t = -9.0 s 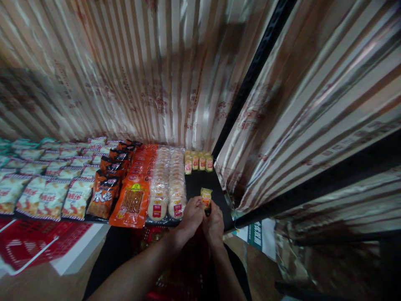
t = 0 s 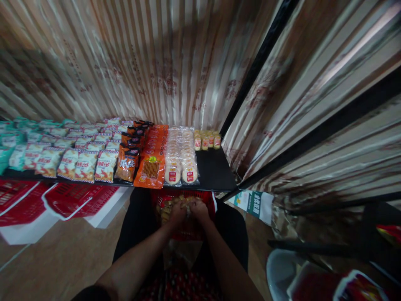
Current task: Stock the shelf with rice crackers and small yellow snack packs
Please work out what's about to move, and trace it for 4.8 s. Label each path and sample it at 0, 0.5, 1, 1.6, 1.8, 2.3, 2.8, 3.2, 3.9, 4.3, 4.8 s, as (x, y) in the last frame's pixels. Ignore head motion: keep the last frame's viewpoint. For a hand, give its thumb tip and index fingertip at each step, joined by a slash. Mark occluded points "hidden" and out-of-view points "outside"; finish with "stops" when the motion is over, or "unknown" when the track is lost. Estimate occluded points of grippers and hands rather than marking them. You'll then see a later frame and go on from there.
small yellow snack pack: (188, 207) (188, 212) (192, 209) (201, 203) (205, 201) (215, 200) (218, 200) (218, 200) (218, 200) (214, 197) (213, 190)
left hand: (184, 208)/(187, 203) (185, 205)/(186, 200) (187, 202)/(190, 196) (197, 197)/(199, 195) (201, 196)/(201, 193) (209, 196)/(208, 194) (210, 193)/(211, 194) (210, 189)/(211, 193) (214, 197)/(208, 193) (213, 201)/(209, 196) (214, 195)/(207, 191)
right hand: (192, 202)/(189, 205) (191, 203)/(188, 208) (194, 211)/(192, 208) (205, 205)/(203, 201) (208, 203)/(207, 199) (216, 203)/(216, 198) (220, 205)/(219, 198) (221, 206)/(220, 199) (223, 205)/(219, 200) (219, 199)/(215, 195) (219, 191)/(218, 187)

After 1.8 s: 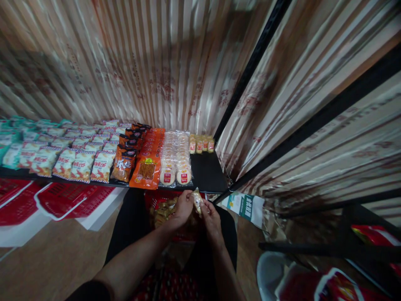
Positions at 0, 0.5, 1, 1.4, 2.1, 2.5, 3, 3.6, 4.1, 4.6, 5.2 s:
small yellow snack pack: (198, 201) (207, 201) (210, 200) (210, 201) (210, 200) (206, 198) (206, 191) (208, 184) (211, 177) (211, 172) (211, 164)
left hand: (194, 196)/(195, 194) (201, 197)/(201, 195) (203, 194)/(203, 195) (203, 189)/(203, 194) (206, 197)/(201, 193) (205, 201)/(202, 196) (206, 196)/(200, 192) (205, 192)/(204, 189) (206, 183)/(208, 182) (209, 178)/(214, 176) unknown
right hand: (201, 202)/(200, 200) (208, 202)/(208, 199) (212, 205)/(211, 199) (213, 206)/(212, 200) (215, 205)/(211, 200) (211, 200)/(207, 196) (211, 192)/(210, 188) (210, 188)/(211, 185) (213, 181)/(214, 178) (214, 177)/(213, 175) (215, 168)/(214, 166)

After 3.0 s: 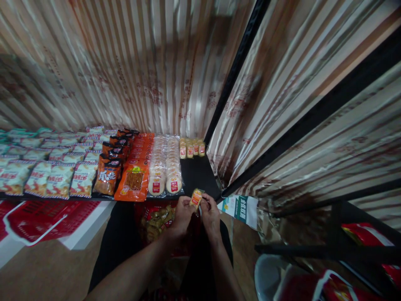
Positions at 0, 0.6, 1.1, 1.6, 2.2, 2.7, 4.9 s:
small yellow snack pack: (196, 199) (199, 192) (202, 183) (202, 177) (202, 169) (202, 160) (197, 153)
left hand: (197, 205)/(190, 201) (195, 200)/(194, 197) (196, 190)/(199, 189) (200, 184)/(204, 182) unknown
right hand: (202, 200)/(201, 196) (200, 196)/(202, 192) (203, 188)/(205, 184) (205, 183)/(204, 181) (205, 173)/(205, 171) (203, 164)/(203, 162) unknown

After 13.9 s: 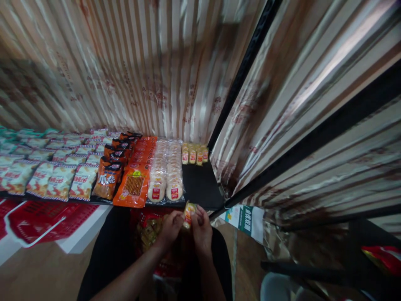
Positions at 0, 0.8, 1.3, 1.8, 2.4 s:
small yellow snack pack: (189, 215) (203, 193) (203, 186) (204, 180) (206, 172)
left hand: (185, 216)/(185, 219) (198, 197)/(201, 197) (200, 189)/(202, 189) (200, 184)/(202, 184) (203, 174)/(204, 173)
right hand: (194, 212)/(197, 207) (205, 196)/(208, 192) (203, 191)/(205, 187) (206, 186)/(207, 181) (209, 179)/(209, 174)

